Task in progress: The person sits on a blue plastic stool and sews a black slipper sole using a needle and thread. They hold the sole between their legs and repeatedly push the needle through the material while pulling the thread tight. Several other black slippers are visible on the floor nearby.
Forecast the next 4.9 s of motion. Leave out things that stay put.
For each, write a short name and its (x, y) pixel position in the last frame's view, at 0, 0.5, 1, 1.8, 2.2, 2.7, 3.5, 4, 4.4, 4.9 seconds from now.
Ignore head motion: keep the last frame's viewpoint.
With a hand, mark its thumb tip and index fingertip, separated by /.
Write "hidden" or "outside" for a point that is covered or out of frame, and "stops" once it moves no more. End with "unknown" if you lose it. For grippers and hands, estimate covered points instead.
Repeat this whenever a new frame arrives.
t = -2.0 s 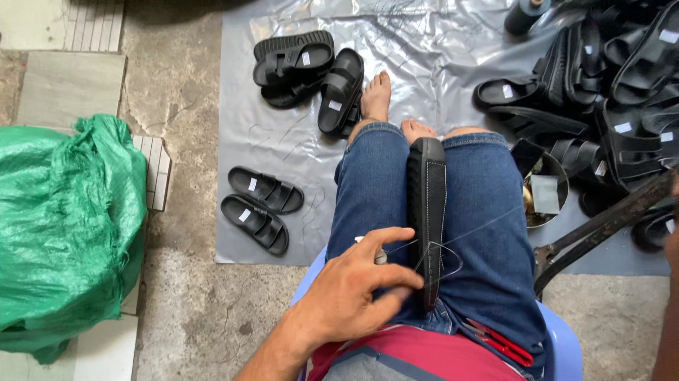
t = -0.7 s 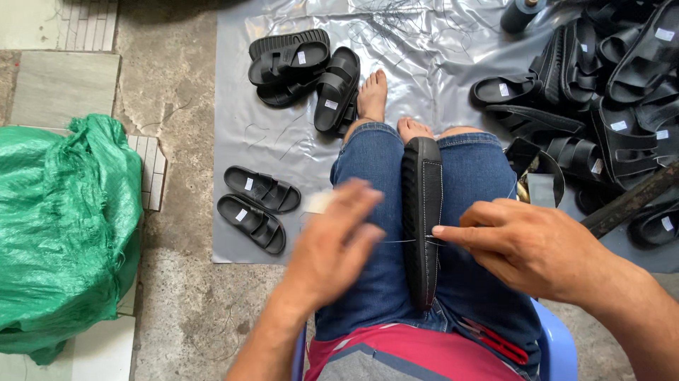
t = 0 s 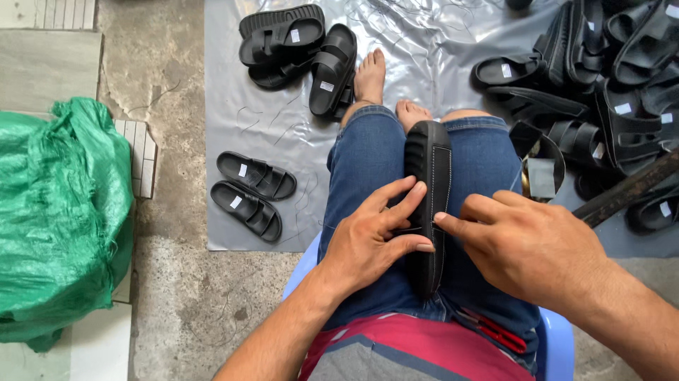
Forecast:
sewing awl needle: hidden hidden (420, 221) hidden hidden hidden (457, 223) (450, 209) (431, 218) hidden
thin sewing thread: hidden hidden (395, 240) (455, 231) (451, 229) (441, 239) (406, 236) (435, 227) (433, 226) hidden
small pale thread bobbin: (359, 211) (391, 224) hidden hidden hidden (379, 239) (373, 254) hidden hidden hidden
left hand: (427, 249)/(423, 190) (413, 248)/(411, 191) (366, 260)/(371, 256) (400, 243)/(424, 201) (430, 232)/(435, 226) (415, 268)/(419, 260) (399, 277)/(405, 227) (331, 217)/(339, 222) (415, 248)/(412, 189) (422, 245)/(419, 191)
right hand: (462, 240)/(441, 221) (443, 232)/(427, 221) (454, 237)/(439, 218) (515, 253)/(470, 212) (468, 254)/(458, 208) (541, 210)/(533, 208) (445, 223)/(443, 211) (476, 254)/(452, 211) (475, 232)/(434, 215) (466, 232)/(434, 214)

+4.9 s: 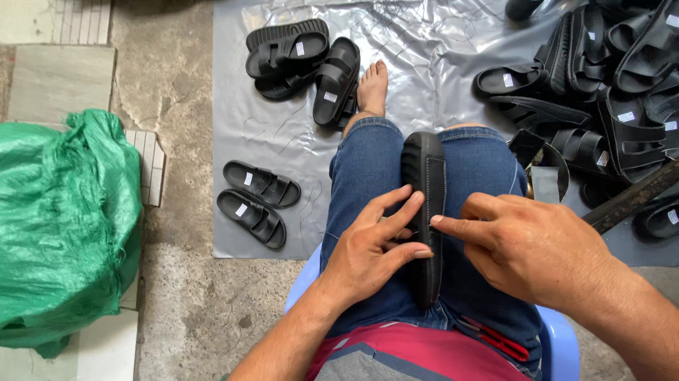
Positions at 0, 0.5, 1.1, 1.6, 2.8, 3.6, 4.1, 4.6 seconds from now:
sewing awl needle: hidden hidden (421, 229) hidden (413, 224) (449, 227) (474, 229) (470, 225)
thin sewing thread: hidden hidden hidden hidden (407, 233) (458, 231) (434, 234) (445, 241)
left hand: (424, 253)/(420, 200) (426, 248)/(419, 195) (420, 258)/(414, 204) (419, 257)/(412, 201) (393, 250)/(419, 211) (440, 240)/(441, 222) (423, 236)/(425, 231) (416, 259)/(421, 252)
right hand: (467, 241)/(436, 223) (448, 227)/(435, 219) (466, 242)/(432, 225) (460, 236)/(431, 225) (447, 245)/(430, 225) (506, 238)/(463, 202) (445, 227)/(444, 236) (574, 179)/(555, 188)

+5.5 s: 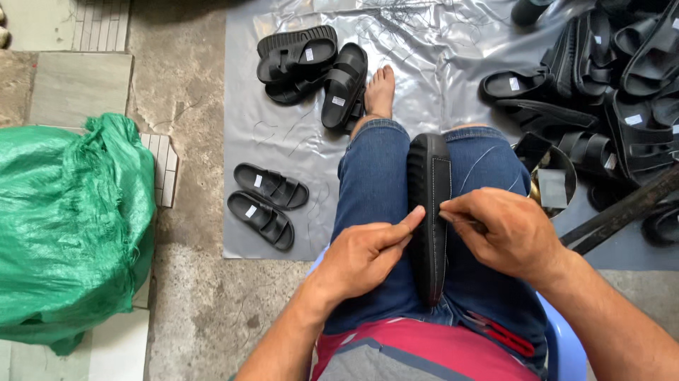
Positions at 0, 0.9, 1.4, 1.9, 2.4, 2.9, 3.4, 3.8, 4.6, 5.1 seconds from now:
sewing awl needle: (467, 220) (433, 221) (427, 219) (422, 218) (417, 217) (435, 222) (456, 228) (473, 233) hidden hidden
thin sewing thread: (475, 169) (466, 171) (467, 171) (460, 168) (404, 234) (475, 171) (464, 235) (443, 229) (451, 247) (452, 243)
small pale thread bobbin: hidden (397, 231) (395, 230) (393, 228) (368, 247) hidden hidden hidden (390, 254) (357, 216)
left hand: (407, 248)/(423, 215) (421, 246)/(417, 193) (426, 246)/(421, 192) (422, 245)/(411, 188) (383, 258)/(385, 256) (397, 240)/(427, 199) (438, 235)/(438, 213) (432, 239)/(433, 239) (424, 285)/(428, 278) (397, 259)/(407, 258)
right hand: (449, 224)/(448, 214) (476, 230)/(437, 217) (460, 234)/(437, 214) (434, 221)/(430, 214) (452, 234)/(436, 217) (449, 241)/(430, 219) (513, 240)/(467, 203) (453, 257)/(440, 197) (503, 254)/(505, 256) (459, 228)/(454, 218)

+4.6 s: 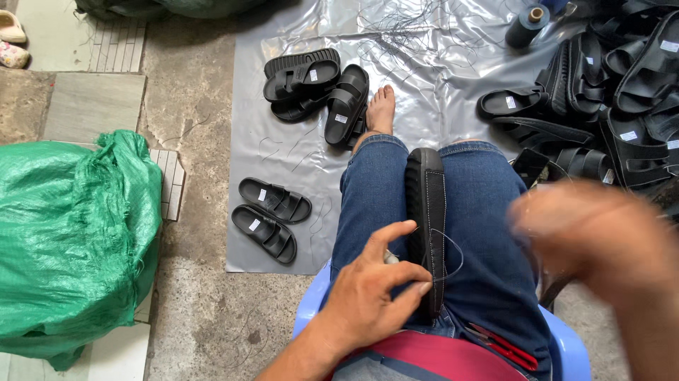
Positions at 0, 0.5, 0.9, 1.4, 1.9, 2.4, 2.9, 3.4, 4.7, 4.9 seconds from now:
sewing awl needle: hidden hidden (470, 220) (448, 216) (432, 220) (425, 216) (418, 213) (422, 216) (456, 230) (440, 219)
thin sewing thread: (450, 252) (450, 248) (450, 215) (402, 231) (433, 227) hidden hidden hidden hidden (431, 225)
small pale thread bobbin: (390, 258) (358, 221) (369, 223) (382, 225) (394, 228) (389, 232) (382, 236) (376, 241) (391, 229) (393, 227)
left hand: (423, 288)/(428, 282) (397, 262)/(407, 262) (416, 265)/(417, 210) (306, 201)/(307, 210) (419, 246)/(415, 194) (424, 246)/(420, 197) (426, 243)/(417, 191) (390, 252)/(392, 251) (421, 227)/(423, 233) (428, 250)/(432, 245)
right hand: (501, 259)/(502, 260) (457, 233)/(453, 224) (448, 220)/(442, 213) (489, 243)/(452, 213) (473, 231)/(434, 216) (460, 238)/(437, 214) (443, 221)/(437, 214) (455, 229)/(437, 216) (438, 223)/(449, 236) (443, 224)/(451, 223)

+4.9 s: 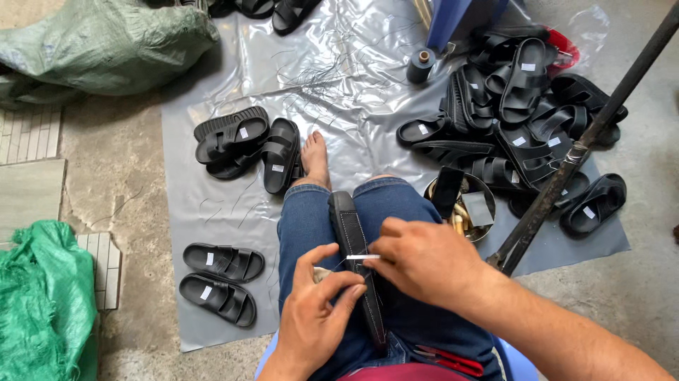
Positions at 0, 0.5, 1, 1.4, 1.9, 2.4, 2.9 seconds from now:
sewing awl needle: (363, 257) (375, 270) (376, 271) (384, 292) (399, 276) (394, 264) (388, 251)
thin sewing thread: (355, 265) (362, 277) (363, 271) (372, 277) (370, 274) (374, 273) (342, 273)
small pale thread bobbin: (321, 275) (324, 282) (326, 289) (329, 290) (332, 292) (314, 301) (307, 300)
left hand: (357, 290)/(360, 284) (350, 288)/(353, 282) (356, 298)/(358, 291) (359, 302)/(361, 297) (362, 307)/(364, 298) (328, 301)/(330, 266) (324, 314)/(327, 267)
right hand: (365, 262)/(374, 258) (380, 283)/(365, 271) (372, 283)/(393, 285) (386, 317)/(409, 301) (373, 287)/(383, 302) (466, 206)/(458, 186) (375, 256)/(369, 249)

